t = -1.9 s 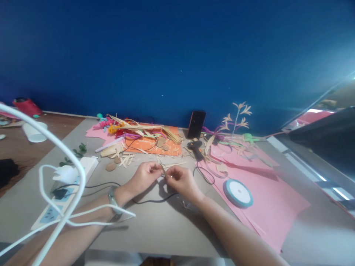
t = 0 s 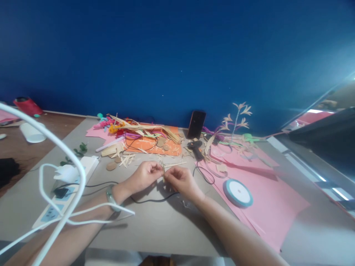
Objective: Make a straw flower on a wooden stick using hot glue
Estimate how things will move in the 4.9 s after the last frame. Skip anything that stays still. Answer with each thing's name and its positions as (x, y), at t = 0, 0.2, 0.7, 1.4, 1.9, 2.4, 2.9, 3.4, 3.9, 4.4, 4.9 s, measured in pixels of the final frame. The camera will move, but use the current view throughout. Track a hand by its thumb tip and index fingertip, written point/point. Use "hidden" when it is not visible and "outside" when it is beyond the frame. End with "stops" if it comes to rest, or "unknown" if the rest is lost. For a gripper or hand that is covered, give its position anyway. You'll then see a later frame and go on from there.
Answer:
thin straw strip: (164, 169) (164, 171) (164, 171) (164, 172) (161, 168) (166, 169) (166, 166) (150, 154) (148, 150) (152, 153) (153, 152)
black-handled scissors: hidden hidden hidden hidden (175, 184) (175, 184) (175, 184) (173, 178) (175, 169) (166, 169) (168, 169)
left hand: (165, 172)/(161, 175) (165, 171)/(162, 175) (165, 171)/(161, 176) (164, 169)/(161, 174) (155, 158)/(158, 161) (165, 171)/(163, 168) (163, 167)/(159, 171) (154, 155)/(154, 160) (149, 150)/(150, 155) (154, 157)/(153, 159) (155, 157)/(154, 160)
right hand: (164, 173)/(167, 178) (165, 173)/(167, 179) (164, 173)/(167, 179) (169, 181)/(168, 178) (171, 171)/(172, 168) (168, 170)/(175, 165) (172, 173)/(175, 171) (186, 184)/(183, 183) (175, 176)/(181, 171) (167, 180)/(177, 174) (167, 178)/(178, 174)

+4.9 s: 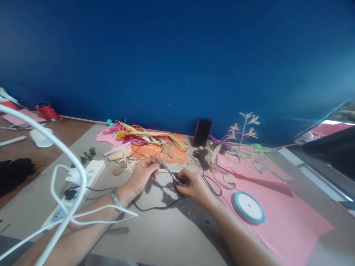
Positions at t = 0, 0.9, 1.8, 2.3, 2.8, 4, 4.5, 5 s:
thin straw strip: (159, 159) (157, 159) (161, 163) (160, 163) (160, 163) (162, 167) (162, 168) (160, 169)
black-handled scissors: (174, 177) (175, 177) (176, 178) (177, 179) (179, 178) (181, 180) (178, 183) (176, 183)
left hand: (161, 164)/(159, 166) (160, 162)/(158, 165) (162, 165)/(163, 168) (161, 166)/(161, 170) (162, 165)/(162, 170) (167, 172)/(167, 177) (164, 173)/(165, 173) (162, 172)/(162, 171)
right hand: (172, 186)/(183, 183) (174, 184)/(186, 184) (173, 186)/(186, 185) (175, 188)/(187, 186) (181, 184)/(191, 185) (179, 187)/(193, 186) (176, 188)/(190, 187) (171, 189)/(185, 187)

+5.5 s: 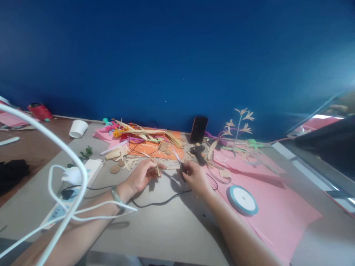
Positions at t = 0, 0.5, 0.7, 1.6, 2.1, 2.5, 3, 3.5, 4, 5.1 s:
thin straw strip: (158, 171) (167, 176) (166, 171) (147, 157) hidden hidden hidden (160, 169) (158, 163) (168, 176)
black-handled scissors: (181, 165) (173, 175) (176, 172) (199, 164) (201, 168) (204, 171) stops
left hand: (156, 165)/(155, 167) (169, 176)/(162, 175) (165, 169)/(163, 170) (154, 171)/(153, 170) (151, 165)/(154, 163) (150, 166)/(151, 169) (154, 163)/(154, 165) (158, 169)/(158, 172) (161, 168)/(159, 164) (169, 176)/(167, 182)
right hand: (178, 169)/(185, 172) (164, 178)/(173, 178) (168, 174)/(176, 175) (202, 168)/(205, 165) (204, 170)/(205, 167) (208, 172)/(209, 171) (208, 174)/(203, 171) (179, 177)/(182, 178) (192, 192)/(190, 191) (171, 175)/(171, 179)

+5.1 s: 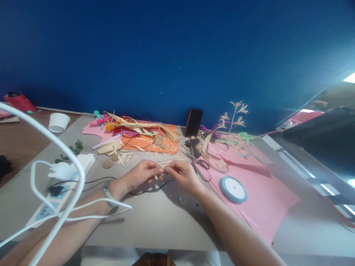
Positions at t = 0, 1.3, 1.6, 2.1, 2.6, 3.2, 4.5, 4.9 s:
thin straw strip: (164, 169) hidden hidden hidden (165, 163) (160, 163) (152, 159) (160, 163)
short pale straw petal: hidden hidden hidden (159, 145) (171, 150) (166, 152) (158, 141) (162, 156)
left hand: (164, 170)/(162, 175) (162, 177)/(159, 182) (159, 178)/(159, 181) (166, 173)/(163, 175) (163, 165)/(162, 162) (160, 167)/(160, 170) (149, 163)/(149, 166) (163, 166)/(158, 170)
right hand: (166, 168)/(167, 172) (150, 158)/(150, 159) (135, 156)/(134, 158) (159, 150)/(162, 153) (171, 151)/(175, 154) (165, 153)/(167, 154) (155, 145)/(161, 148) (161, 161)/(166, 163)

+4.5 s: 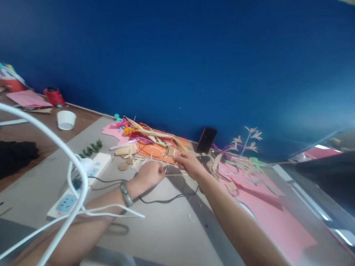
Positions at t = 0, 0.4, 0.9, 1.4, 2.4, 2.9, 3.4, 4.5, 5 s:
thin straw strip: (165, 169) (175, 175) stops
short pale straw petal: (175, 153) (178, 169) (181, 170) (185, 170) (178, 170) (179, 169) (175, 167) (178, 169) (179, 170)
left hand: (162, 173)/(162, 175) (178, 179)/(172, 181) (179, 179)/(173, 184) (179, 176)/(177, 180) (176, 176)/(172, 176) (178, 176)/(173, 179) (174, 173)/(171, 177) (179, 179)/(173, 179) (178, 177)/(173, 180)
right hand: (172, 156)/(176, 160) (177, 173)/(180, 176) (182, 172)/(181, 171) (183, 171)/(188, 177) (178, 177)/(179, 180) (179, 175)/(180, 176) (179, 176)/(181, 179) (178, 175)/(179, 180) (183, 170)/(182, 180)

